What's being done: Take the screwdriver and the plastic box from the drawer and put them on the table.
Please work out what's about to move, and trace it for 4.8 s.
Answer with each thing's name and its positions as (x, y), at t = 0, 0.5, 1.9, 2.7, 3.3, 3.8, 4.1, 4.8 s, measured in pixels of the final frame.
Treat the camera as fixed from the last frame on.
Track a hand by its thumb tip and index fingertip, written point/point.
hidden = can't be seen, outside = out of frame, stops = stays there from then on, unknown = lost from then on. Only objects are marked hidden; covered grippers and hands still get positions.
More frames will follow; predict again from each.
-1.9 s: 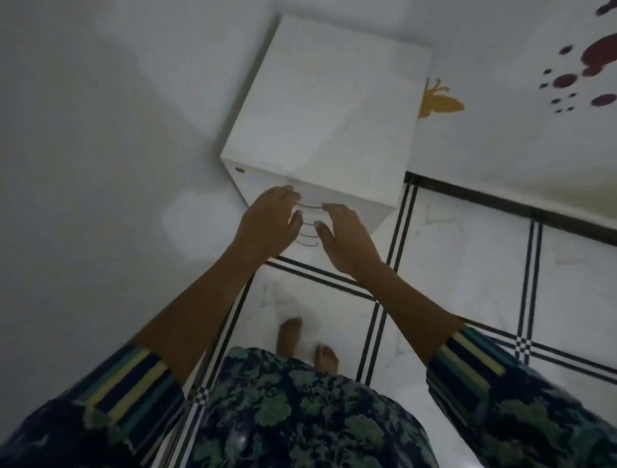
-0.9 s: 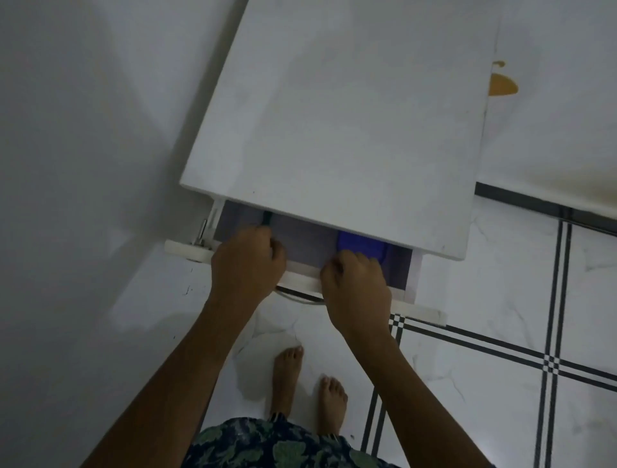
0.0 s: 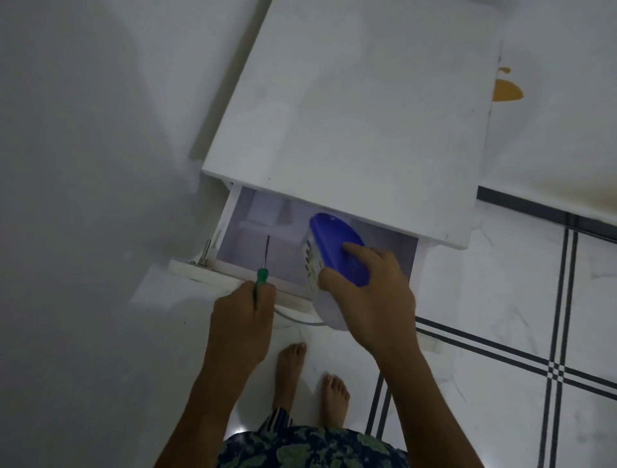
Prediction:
white top drawer: (299, 280) (302, 241) (538, 404) hidden hidden hidden hidden hidden
green-handled screwdriver: (263, 270) (284, 247) outside hidden hidden outside outside outside
plastic box with blue lid: (335, 261) (357, 236) outside hidden hidden outside outside outside
left hand: (261, 281)/(266, 313) (285, 276)/(286, 260) outside unknown
right hand: (321, 274)/(340, 240) (326, 286)/(384, 225) unknown

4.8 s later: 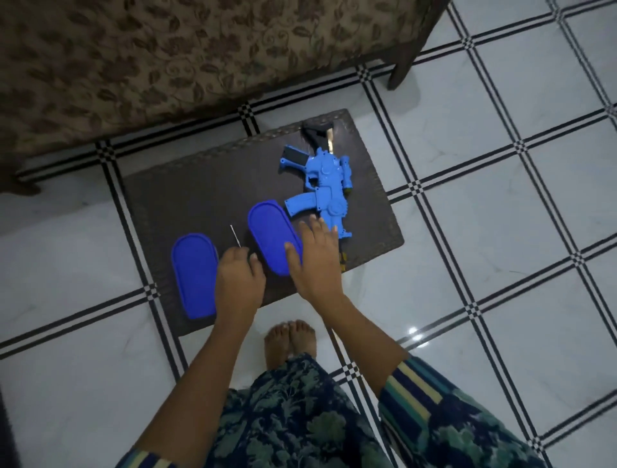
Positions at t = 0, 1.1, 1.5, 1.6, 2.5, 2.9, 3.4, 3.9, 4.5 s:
left hand: (252, 256)/(249, 258) (508, 144)/(483, 153) outside outside outside (321, 22)/(332, 60) (318, 61)/(334, 96) (309, 100)/(331, 129) (296, 197)/(310, 210)
right hand: (289, 241)/(303, 222) (601, 147)/(583, 114) outside outside outside outside (244, 61)/(243, 104) (284, 128)/(291, 163) (279, 213)/(284, 230)

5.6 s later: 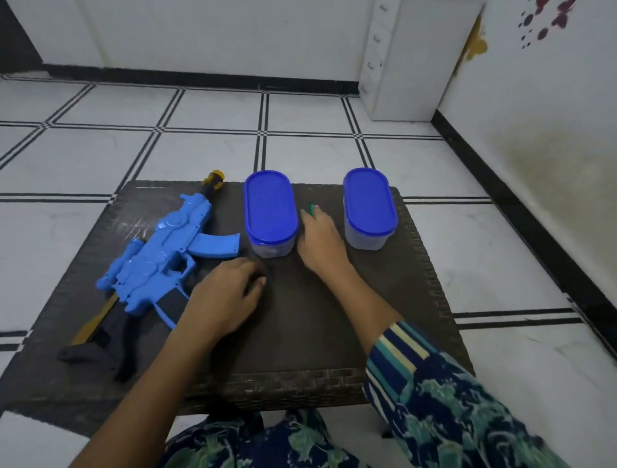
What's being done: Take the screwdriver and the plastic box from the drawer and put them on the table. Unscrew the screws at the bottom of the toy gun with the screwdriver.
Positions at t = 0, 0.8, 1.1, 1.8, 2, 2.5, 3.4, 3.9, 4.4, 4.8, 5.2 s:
green-handled screwdriver: (313, 210) (255, 257) (210, 258) (192, 269) (188, 265) (181, 271) (186, 284) (186, 284) (182, 283) stops
left hand: (265, 275)/(266, 271) (205, 336)/(188, 287) (195, 336)/(182, 284) (192, 333)/(182, 281) (192, 333)/(183, 280) (185, 319)/(184, 283) stops
right hand: (304, 233)/(304, 210) (247, 253)/(252, 244) (204, 253)/(204, 238) (180, 271)/(179, 251) (172, 276)/(176, 249) (178, 274)/(158, 233) (164, 261)/(175, 240) (166, 260)/(175, 237) (172, 256)/(173, 235) stops

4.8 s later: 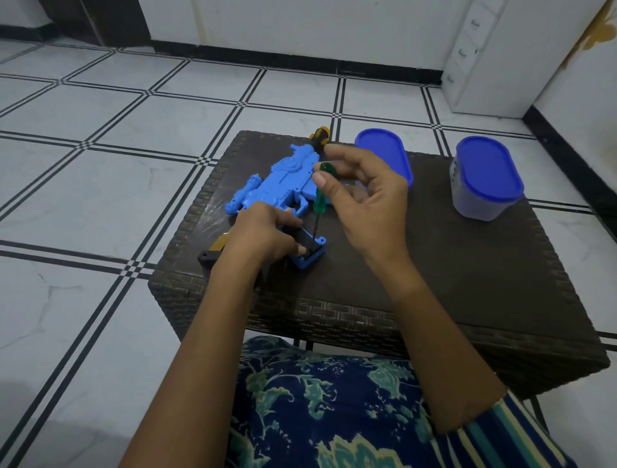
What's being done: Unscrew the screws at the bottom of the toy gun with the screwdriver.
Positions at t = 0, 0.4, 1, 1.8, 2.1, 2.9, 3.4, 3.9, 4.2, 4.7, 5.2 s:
right hand: (320, 174)/(325, 155) (319, 175)/(322, 159) (315, 179)/(317, 163) (323, 182)/(322, 163) (324, 179)/(325, 152) (313, 180)/(314, 158) (320, 179)/(319, 163) (322, 186)/(319, 167) (317, 179)/(328, 168) (309, 179)/(321, 164) (310, 181)/(321, 163)

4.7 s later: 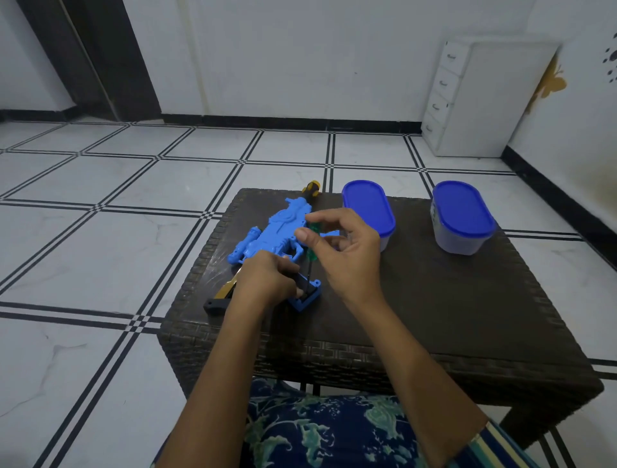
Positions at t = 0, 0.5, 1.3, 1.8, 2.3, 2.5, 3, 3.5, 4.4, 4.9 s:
right hand: (300, 229)/(308, 217) (301, 231)/(309, 216) (303, 232)/(309, 218) (305, 230)/(311, 216) (305, 232)/(312, 215) (310, 233)/(315, 209) (317, 228)/(324, 209) (307, 234)/(304, 212) (299, 234)/(306, 211) (305, 230)/(312, 208)

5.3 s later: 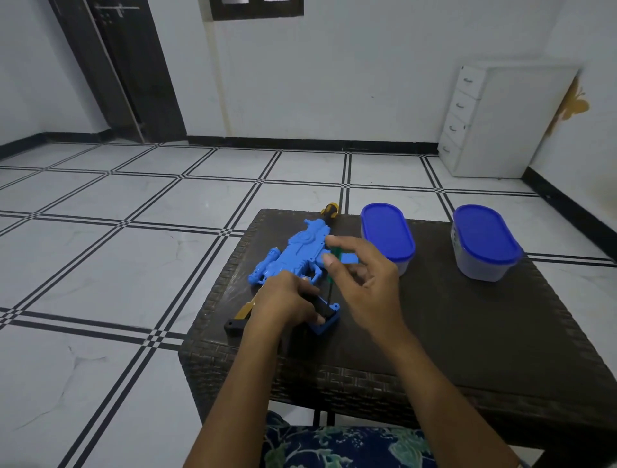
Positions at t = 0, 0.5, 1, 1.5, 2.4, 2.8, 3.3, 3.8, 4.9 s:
right hand: (326, 255)/(328, 235) (322, 261)/(326, 241) (329, 254)/(335, 239) (327, 254)/(334, 240) (338, 251)/(337, 230) (337, 251)/(339, 232) (341, 251)/(347, 230) (341, 251)/(348, 231) (326, 261)/(328, 240)

